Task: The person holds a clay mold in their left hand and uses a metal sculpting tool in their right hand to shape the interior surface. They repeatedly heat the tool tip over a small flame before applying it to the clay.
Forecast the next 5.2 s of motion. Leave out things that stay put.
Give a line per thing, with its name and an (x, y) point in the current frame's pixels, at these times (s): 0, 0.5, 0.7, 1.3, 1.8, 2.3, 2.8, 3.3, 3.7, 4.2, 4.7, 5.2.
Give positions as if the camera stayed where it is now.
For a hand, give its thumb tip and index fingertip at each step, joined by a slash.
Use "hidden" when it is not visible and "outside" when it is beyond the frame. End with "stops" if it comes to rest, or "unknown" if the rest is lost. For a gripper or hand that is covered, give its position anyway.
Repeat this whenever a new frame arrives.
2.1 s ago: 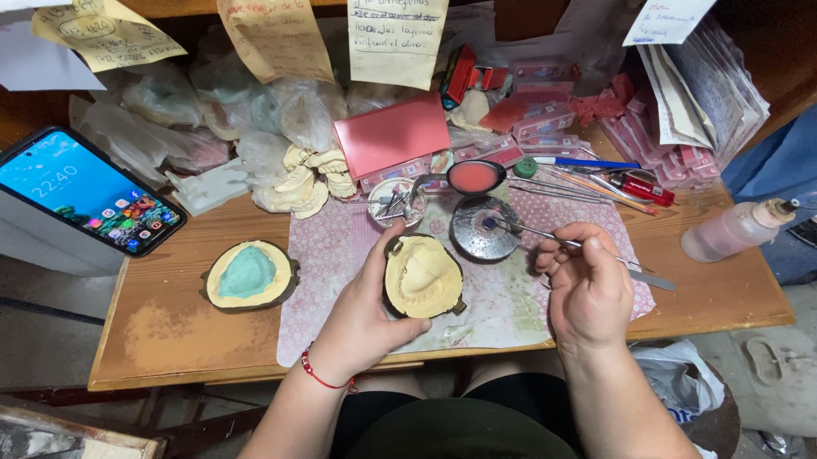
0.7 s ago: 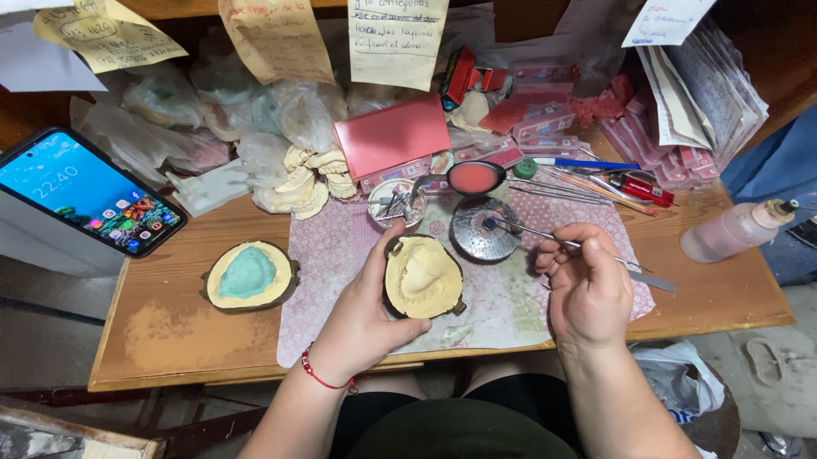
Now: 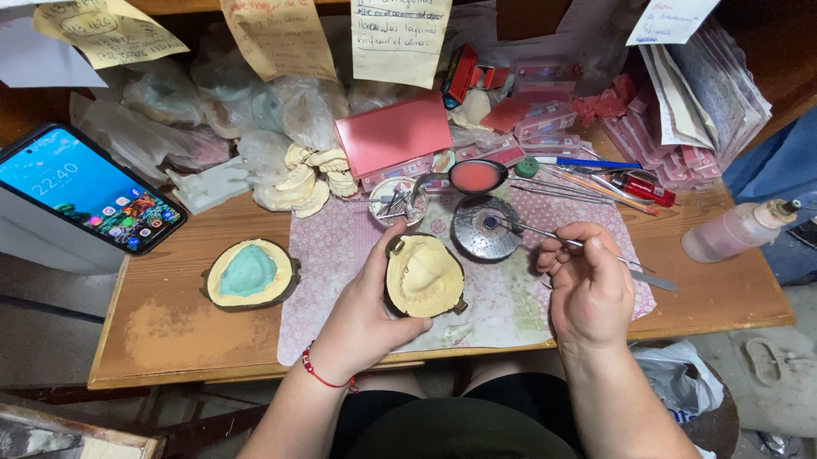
metal sculpting tool: (572, 242) (573, 242) (573, 242) (574, 242) (518, 321) (513, 321) (489, 320) (478, 312) (483, 311) (481, 298) (495, 292) (506, 314)
right hand: (591, 243)/(563, 232) (596, 241)/(565, 232) (596, 241)/(564, 232) (600, 241)/(567, 232) (529, 329)/(511, 319) (520, 328)/(506, 323) (477, 314)/(475, 318) (460, 305)/(465, 314) (461, 310)/(454, 310) (465, 295)/(456, 290) (478, 284)/(480, 296) (505, 315)/(472, 303)

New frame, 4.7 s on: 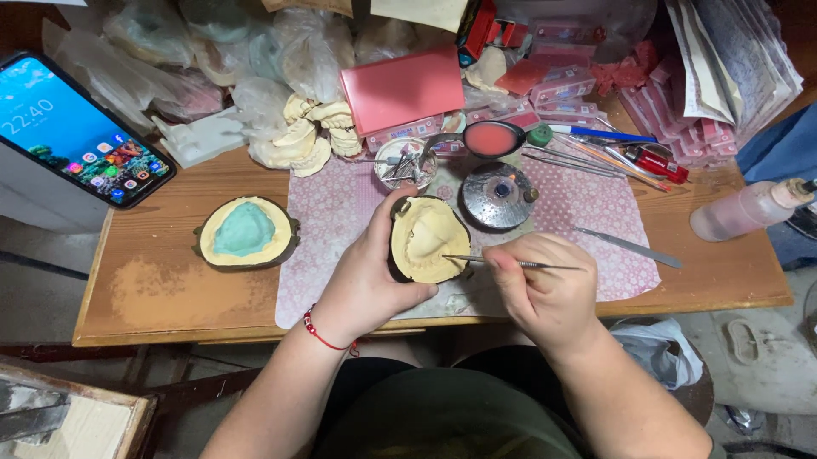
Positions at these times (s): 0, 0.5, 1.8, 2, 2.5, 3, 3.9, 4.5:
metal sculpting tool: (513, 263) (523, 286) (543, 303) (547, 307) (587, 213) stops
right hand: (497, 253)/(496, 266) (524, 286)/(486, 274) (546, 301)/(509, 294) (539, 302)/(506, 293) (604, 205)/(577, 203) (610, 215)/(578, 203) (611, 218)/(581, 209) (615, 219)/(584, 208)

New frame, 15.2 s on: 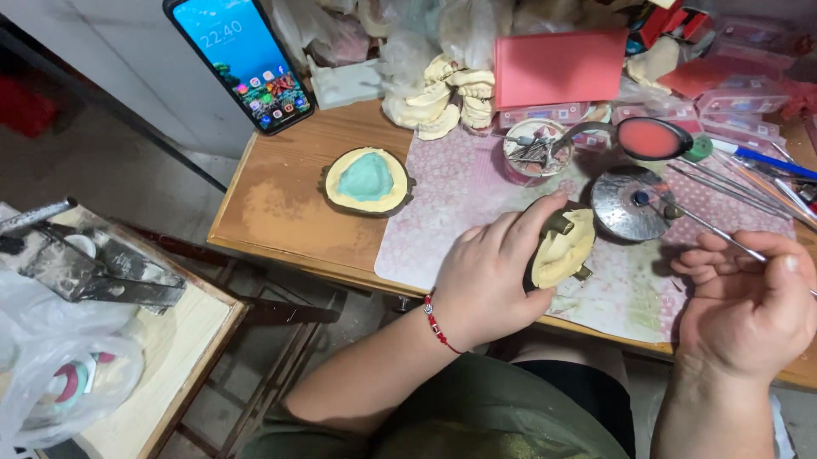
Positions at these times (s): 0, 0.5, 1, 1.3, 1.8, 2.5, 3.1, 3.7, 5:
cream clay mold in dark metal flask: (562, 250) (552, 227) stops
metal sculpting tool: (738, 245) (747, 251) (757, 256) (648, 305) (636, 306) (604, 290) (615, 282) (606, 268) (637, 302)
left hand: (540, 291)/(557, 199) (531, 279)/(559, 173) (531, 277)/(551, 172) stops
right hand: (776, 260)/(744, 241) (777, 257)/(740, 238) (797, 266)/(750, 245) (673, 318)/(639, 301) (655, 314)/(623, 302) (591, 275)/(593, 288) (588, 275)/(581, 272) (581, 262)/(577, 255) (645, 301)/(613, 284)

